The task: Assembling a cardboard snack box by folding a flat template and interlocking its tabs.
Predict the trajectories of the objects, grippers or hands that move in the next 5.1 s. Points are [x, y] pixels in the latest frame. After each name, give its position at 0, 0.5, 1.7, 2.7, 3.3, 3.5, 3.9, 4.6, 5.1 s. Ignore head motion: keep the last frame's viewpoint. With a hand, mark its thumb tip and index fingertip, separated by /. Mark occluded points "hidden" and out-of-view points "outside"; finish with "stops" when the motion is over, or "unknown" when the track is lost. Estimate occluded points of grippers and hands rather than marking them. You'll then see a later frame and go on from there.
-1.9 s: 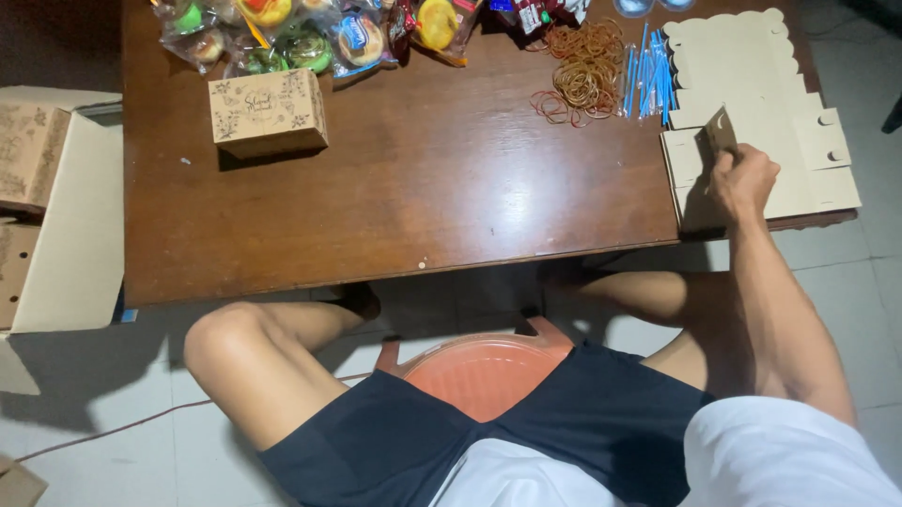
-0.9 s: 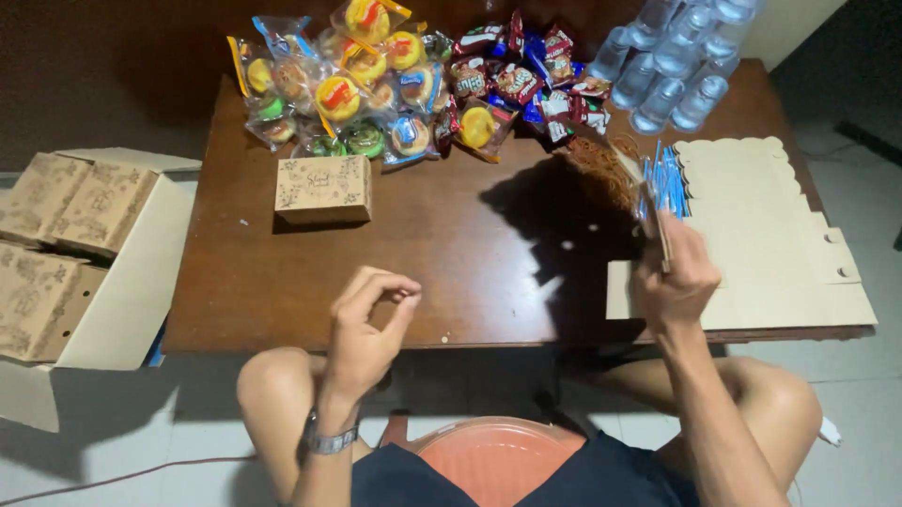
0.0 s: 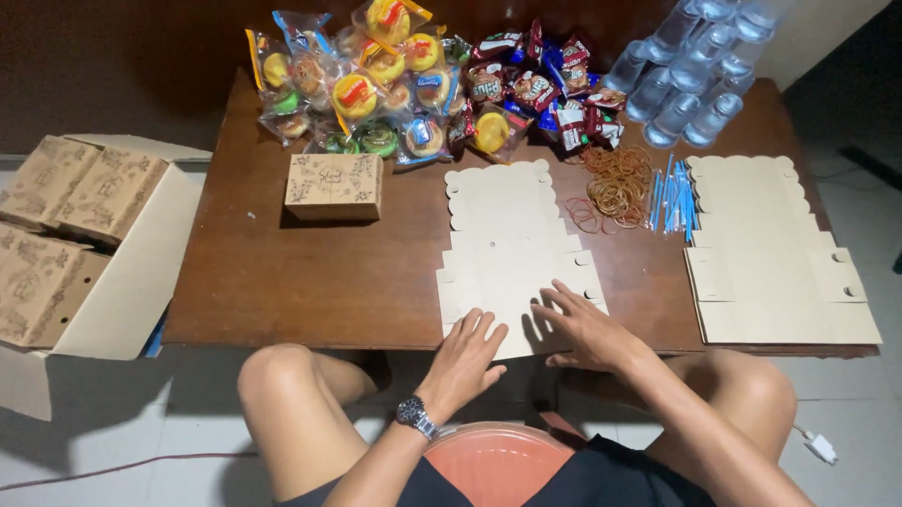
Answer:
die-cut cardboard snack box template: [514, 258] [516, 260] [501, 250] stops
left hand: [498, 365]/[502, 328] [489, 368]/[489, 321] [459, 312]/[457, 297] [490, 334]/[508, 308] [493, 338]/[507, 309] [498, 338]/[507, 309] [498, 339]/[508, 309] [497, 338]/[507, 309] [512, 343]/[516, 307]
right hand: [547, 362]/[530, 305] [551, 360]/[527, 314] [561, 310]/[560, 297] [560, 296]/[584, 268] [547, 308]/[552, 287] [513, 345]/[505, 318] [520, 335]/[515, 318] [583, 327]/[582, 318] [529, 341]/[525, 309]

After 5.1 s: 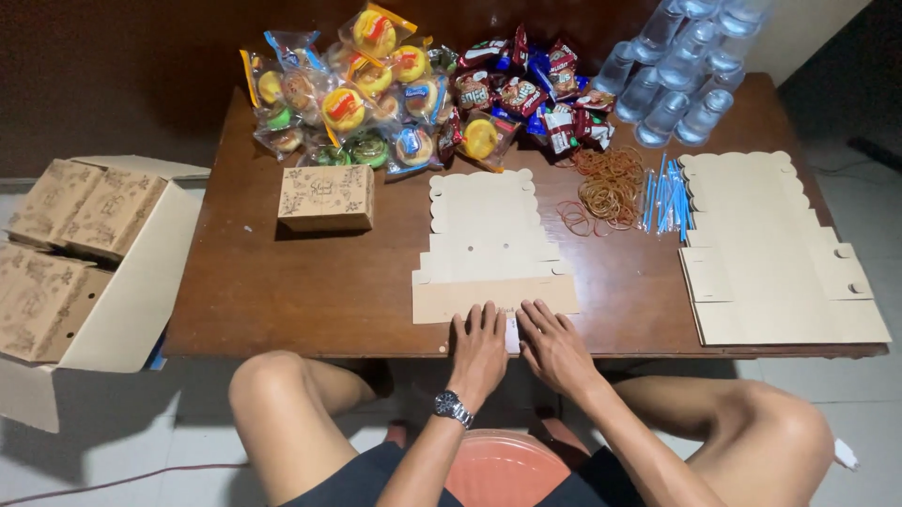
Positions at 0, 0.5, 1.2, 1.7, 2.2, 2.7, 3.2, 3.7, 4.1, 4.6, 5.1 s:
die-cut cardboard snack box template: [490, 251] [492, 249] [493, 249] [495, 254] [492, 265] [493, 265] [497, 260] [497, 262] [493, 267] stops
left hand: [504, 348]/[508, 312] [515, 350]/[506, 317] [444, 350]/[437, 323] [458, 334]/[455, 321] [461, 335]/[462, 309] [467, 306]/[468, 307] [459, 226]/[475, 180] [462, 217]/[477, 172] [464, 227]/[476, 195] [464, 231]/[473, 205] [463, 227]/[471, 214]
right hand: [522, 346]/[517, 314] [529, 344]/[521, 313] [533, 345]/[521, 312] [530, 346]/[519, 319] [534, 343]/[528, 309] [537, 297]/[535, 297] [515, 225]/[503, 179] [521, 221]/[504, 182] [523, 219]/[502, 194] [509, 235]/[503, 204] [483, 222]/[474, 197]

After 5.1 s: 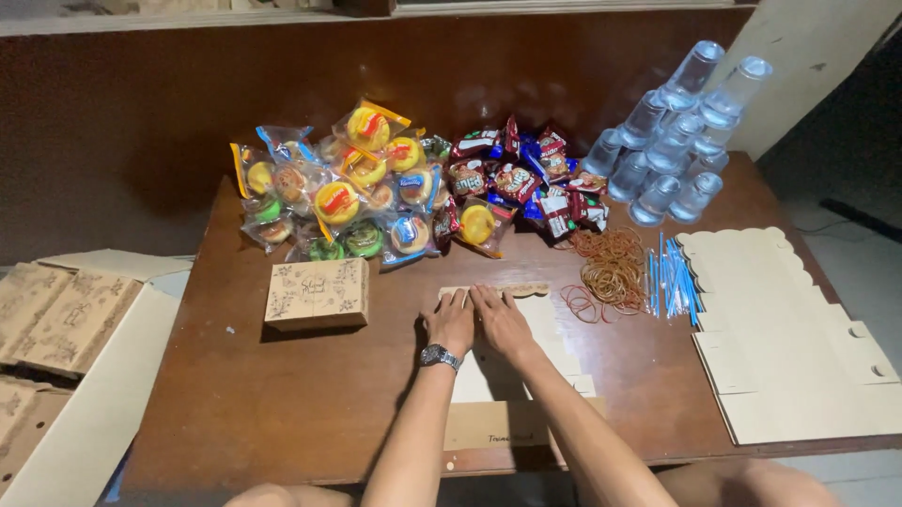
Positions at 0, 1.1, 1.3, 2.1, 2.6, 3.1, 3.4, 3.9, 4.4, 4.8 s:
die-cut cardboard snack box template: [505, 366] [504, 369] [505, 365] [501, 361] [496, 366] [504, 368] [505, 369] [498, 378] [498, 377] [497, 394]
left hand: [464, 319]/[471, 302] [531, 318]/[532, 287] [524, 314]/[519, 285] [469, 320]/[459, 291] [467, 320]/[456, 291] [466, 321]/[457, 293] [472, 329]/[459, 299] [516, 452]/[519, 421] [517, 465]/[518, 428] [518, 471]/[517, 434]
right hand: [486, 314]/[474, 287] [531, 321]/[535, 286] [525, 321]/[535, 285] [504, 317]/[518, 280] [491, 314]/[487, 286] [512, 294]/[511, 288] [506, 300]/[510, 277] [500, 307]/[509, 283] [506, 304]/[507, 297] [528, 336]/[520, 327]

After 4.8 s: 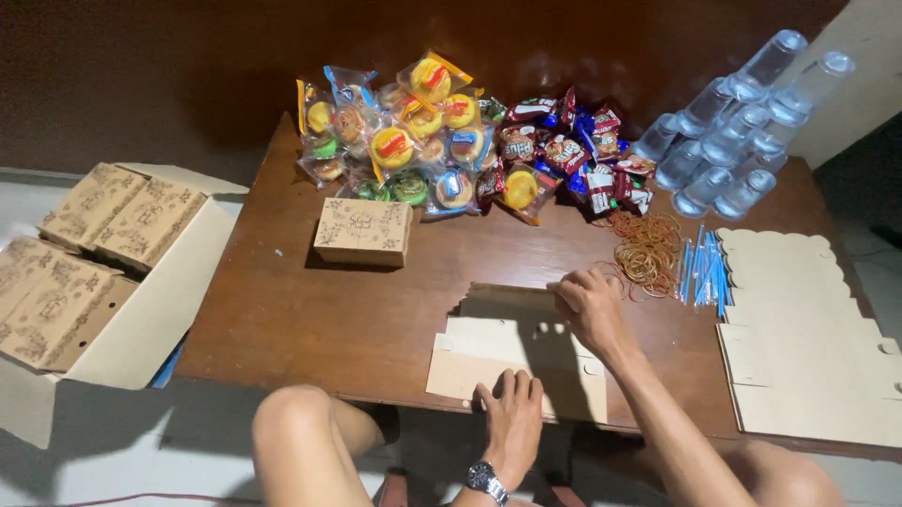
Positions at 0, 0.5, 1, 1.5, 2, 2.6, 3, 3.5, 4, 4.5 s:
left hand: [527, 418]/[531, 385] [537, 418]/[529, 395] [528, 400]/[525, 386] [512, 340]/[499, 305] [505, 349]/[500, 314] [515, 342]/[500, 306] [514, 341]/[499, 307] [575, 337]/[556, 307] [508, 336]/[500, 308] [483, 340]/[473, 308]
right hand: [557, 296]/[550, 287] [533, 363]/[531, 353] [528, 371]/[528, 355] [532, 373]/[530, 355] [478, 336]/[492, 311] [516, 332]/[537, 298] [535, 332]/[554, 303] [545, 346]/[551, 308] [538, 333]/[554, 304] [513, 335]/[518, 306]

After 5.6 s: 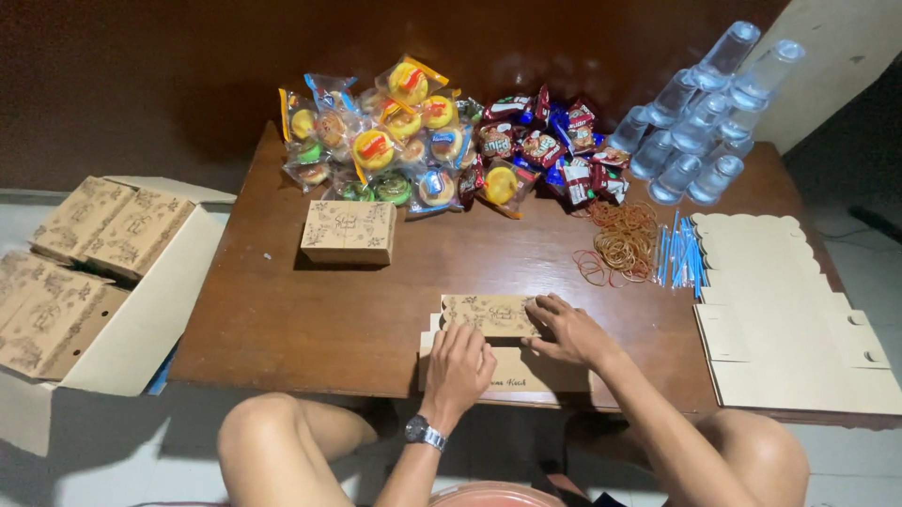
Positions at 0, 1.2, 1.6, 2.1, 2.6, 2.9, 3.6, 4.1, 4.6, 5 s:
die-cut cardboard snack box template: [505, 338] [512, 312] [510, 318] [511, 327] stops
left hand: [486, 351]/[480, 347] [498, 369]/[512, 346] [519, 396]/[508, 364] [517, 391]/[507, 370] [519, 402]/[501, 390] [531, 423]/[516, 420] [508, 328]/[495, 293] [502, 340]/[497, 302] [509, 335]/[502, 302] [510, 328]/[496, 295]
right hand: [525, 341]/[527, 305] [557, 272]/[540, 256] [561, 280]/[539, 260] [559, 332]/[539, 311] [554, 370]/[532, 352] [554, 382]/[531, 366] [547, 390]/[532, 367] [465, 320]/[479, 293] [473, 309]/[487, 286] [504, 310]/[516, 286]

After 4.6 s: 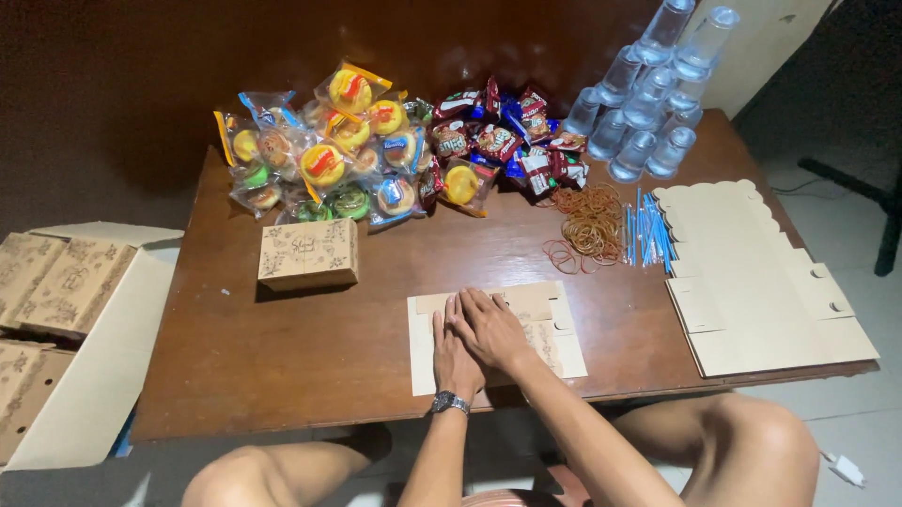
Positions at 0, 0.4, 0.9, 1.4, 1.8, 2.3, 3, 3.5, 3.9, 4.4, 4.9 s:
die-cut cardboard snack box template: [495, 335] [495, 336] [495, 335] [494, 336] [493, 336] [493, 338] [490, 340] [492, 338] [493, 319] [493, 307] [485, 300]
left hand: [488, 340]/[477, 306] [489, 332]/[471, 299] [489, 330]/[470, 298] [544, 315]/[531, 289] [527, 311]/[518, 287] [456, 328]/[451, 296] [435, 331]/[428, 305] [414, 342]/[410, 309] [419, 336]/[429, 331] [442, 338]/[435, 319] [458, 340]/[453, 333]
right hand: [449, 319]/[461, 292] [480, 315]/[490, 287] [508, 314]/[525, 284] [513, 327]/[522, 291] [518, 324]/[524, 289] [511, 317]/[527, 287] [508, 354]/[518, 308] [520, 381]/[513, 309] [541, 283]/[558, 284] [552, 340]/[554, 312] [561, 367]/[580, 347]

